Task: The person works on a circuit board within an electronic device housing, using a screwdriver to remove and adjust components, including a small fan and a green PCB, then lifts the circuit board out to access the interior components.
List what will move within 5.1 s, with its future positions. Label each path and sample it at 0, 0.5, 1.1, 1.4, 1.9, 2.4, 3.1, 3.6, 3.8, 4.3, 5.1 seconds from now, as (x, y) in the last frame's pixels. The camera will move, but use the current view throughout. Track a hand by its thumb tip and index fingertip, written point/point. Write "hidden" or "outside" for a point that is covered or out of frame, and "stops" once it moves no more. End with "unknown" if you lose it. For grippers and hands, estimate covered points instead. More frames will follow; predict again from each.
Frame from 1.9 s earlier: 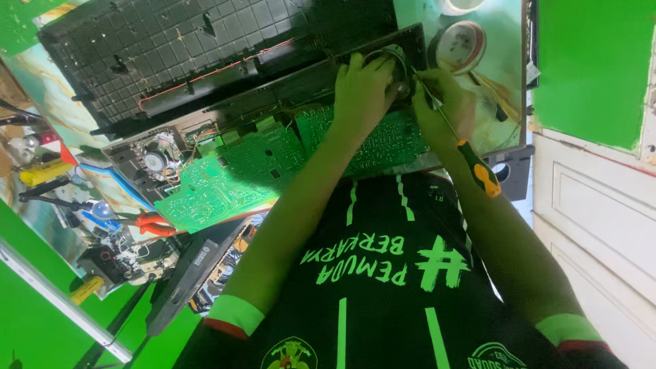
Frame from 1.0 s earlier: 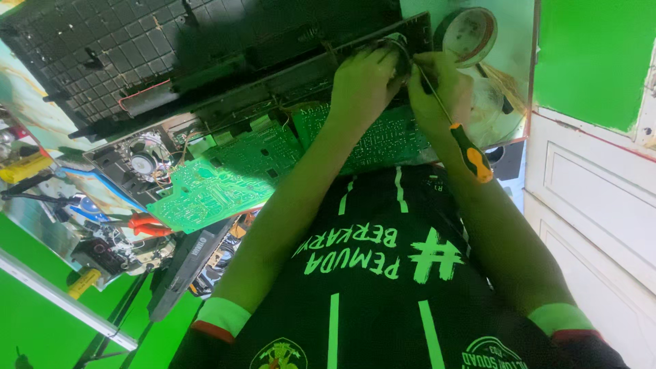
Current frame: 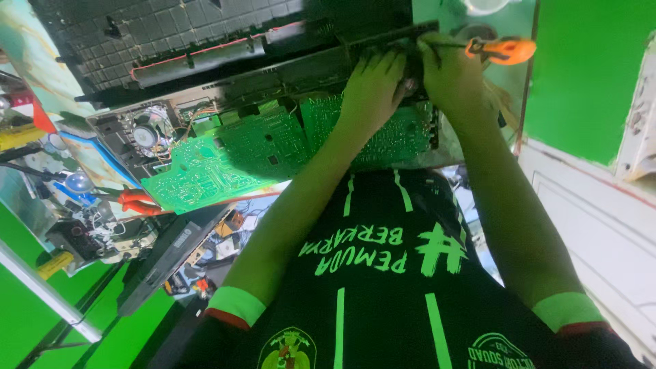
orange and black screwdriver: (490, 48) (501, 44) (492, 34) (494, 32) (461, 64) (463, 76) (442, 98) (452, 100) (457, 100) (453, 71) (451, 74)
left hand: (403, 85)/(401, 55) (516, 79)/(503, 22) (493, 53)/(496, 31) (482, 52)/(479, 35) (464, 68)/(461, 44) (458, 81)/(463, 55) (445, 90)/(451, 69) (450, 94)/(452, 79) (451, 100)/(449, 84) (449, 82)/(443, 53) (447, 79)/(447, 56)
right hand: (426, 48)/(425, 42) (438, 46)/(436, 40) (471, 38)/(464, 20) (570, 39)/outside (475, 80)/(466, 56) (478, 87)/(458, 66) (454, 103)/(431, 91) (483, 110)/(455, 81) (467, 112)/(454, 90) (457, 86)/(442, 65) (472, 88)/(454, 64)

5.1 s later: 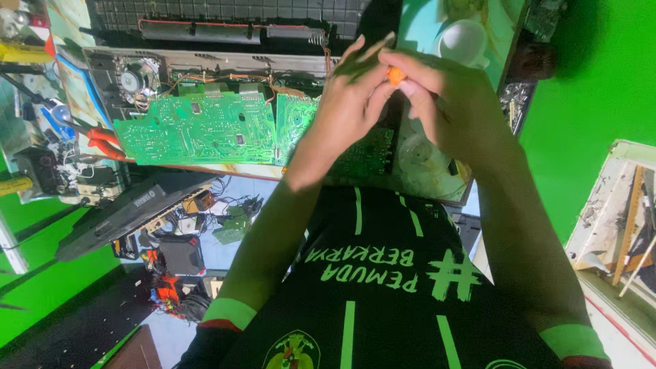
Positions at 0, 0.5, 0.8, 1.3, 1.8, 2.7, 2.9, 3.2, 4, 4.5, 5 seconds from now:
orange and black screwdriver: (396, 75) (400, 91) (411, 104) (402, 98) (393, 92) (389, 93) (393, 85) (393, 85) (387, 87) (343, 105) (361, 184)
left hand: (396, 84)/(400, 63) (401, 93)/(406, 71) (402, 105)/(413, 84) (410, 99)/(414, 80) (398, 96)/(397, 77) (387, 96)/(392, 79) (383, 93)/(393, 72) (384, 92)/(396, 69) (386, 94)/(392, 77) (357, 134)/(360, 133) (365, 203)/(358, 207)
right hand: (404, 85)/(395, 62) (399, 96)/(403, 72) (405, 104)/(404, 83) (419, 94)/(408, 79) (408, 100)/(393, 77) (398, 97)/(386, 81) (398, 94)/(396, 72) (392, 102)/(390, 65) (392, 103)/(388, 75) (460, 151)/(456, 133) (445, 208)/(439, 201)

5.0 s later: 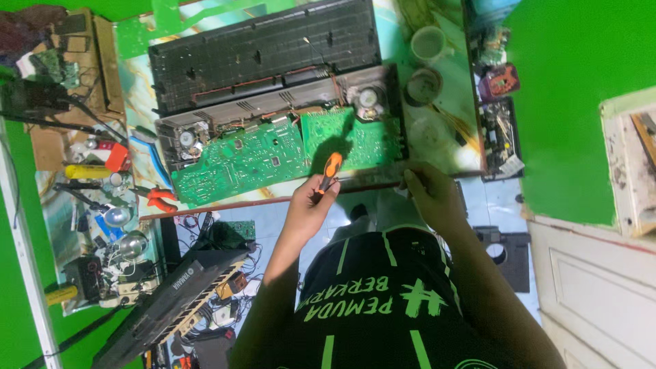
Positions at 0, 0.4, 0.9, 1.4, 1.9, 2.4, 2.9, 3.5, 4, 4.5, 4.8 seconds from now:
orange and black screwdriver: (330, 172) (369, 175) (396, 154) (406, 153) (403, 150) (405, 146) (420, 155) (418, 158) (431, 152) (445, 173) (468, 192)
left hand: (338, 187)/(334, 195) (374, 186)/(374, 189) (398, 167)/(399, 170) (408, 165)/(407, 161) (404, 161)/(402, 158) (395, 150)/(407, 161) (407, 155)/(415, 161) (406, 157)/(410, 160) (393, 161)/(392, 161) (366, 166)/(364, 165) (358, 164)/(359, 165)
right hand: (410, 177)/(405, 174) (437, 183)/(431, 179) (426, 166)/(425, 162) (421, 163)/(419, 159) (421, 157)/(416, 155) (415, 153)/(411, 146) (421, 157)/(418, 148) (423, 161)/(415, 148) (418, 166)/(420, 148) (391, 177)/(387, 176) (389, 184)/(380, 177)

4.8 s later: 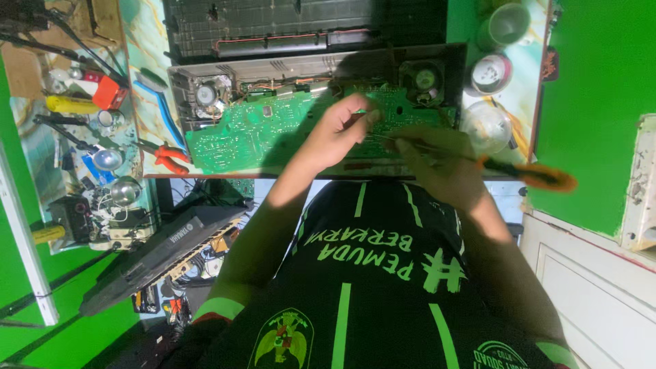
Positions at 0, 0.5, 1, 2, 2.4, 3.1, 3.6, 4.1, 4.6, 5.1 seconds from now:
orange and black screwdriver: (492, 166) (493, 178) (491, 183) (502, 181) (510, 179) (512, 147) (507, 137) (515, 138) (487, 129) (476, 128)
small metal screw: hidden (345, 93) (359, 103) (367, 103) (368, 105) (376, 101) (369, 98) (395, 98) (394, 103) hidden
left hand: (373, 121)/(373, 122) (337, 98)/(333, 93) (349, 101)/(359, 95) (356, 105)/(365, 95) (361, 106)/(370, 97) (368, 106)/(374, 95) (376, 108)/(378, 86) (377, 123)/(374, 108) (388, 128)/(380, 106) (392, 128)/(383, 107)
right hand: (404, 147)/(395, 138) (410, 137)/(409, 127) (408, 136)/(408, 125) (415, 134)/(418, 123) (418, 133)/(417, 124) (416, 120)/(420, 113) (414, 114)/(418, 110) (430, 113)/(434, 108) (416, 112)/(421, 108) (412, 113)/(417, 109)

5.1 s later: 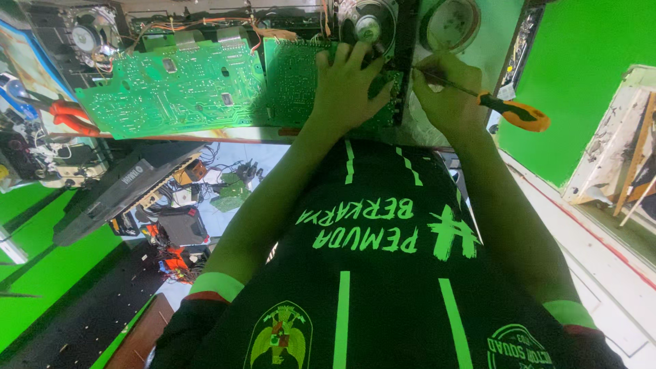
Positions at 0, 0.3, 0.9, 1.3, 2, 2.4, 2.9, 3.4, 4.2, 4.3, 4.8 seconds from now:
orange and black screwdriver: (490, 101) (488, 96) (479, 94) (465, 59) (404, 119) (407, 99) (416, 92) (426, 85) (417, 83) (416, 83) (410, 82)
left hand: (388, 88)/(378, 59) (388, 88)/(378, 58) (389, 90)/(378, 58) (389, 91)/(379, 56) (405, 112)/(417, 78) (397, 100)/(431, 66) (395, 94)/(415, 67) (414, 87)/(422, 60) (418, 96)/(423, 75) (419, 94)/(427, 78) (403, 93)/(406, 63)
right hand: (415, 73)/(422, 67) (411, 72)/(417, 65) (407, 70)/(414, 64) (402, 65)/(409, 55) (392, 89)/(391, 75) (431, 90)/(433, 56) (433, 105)/(406, 80) (440, 89)/(430, 72) (428, 109)/(410, 84) (423, 108)/(413, 87) (409, 98)/(409, 65)

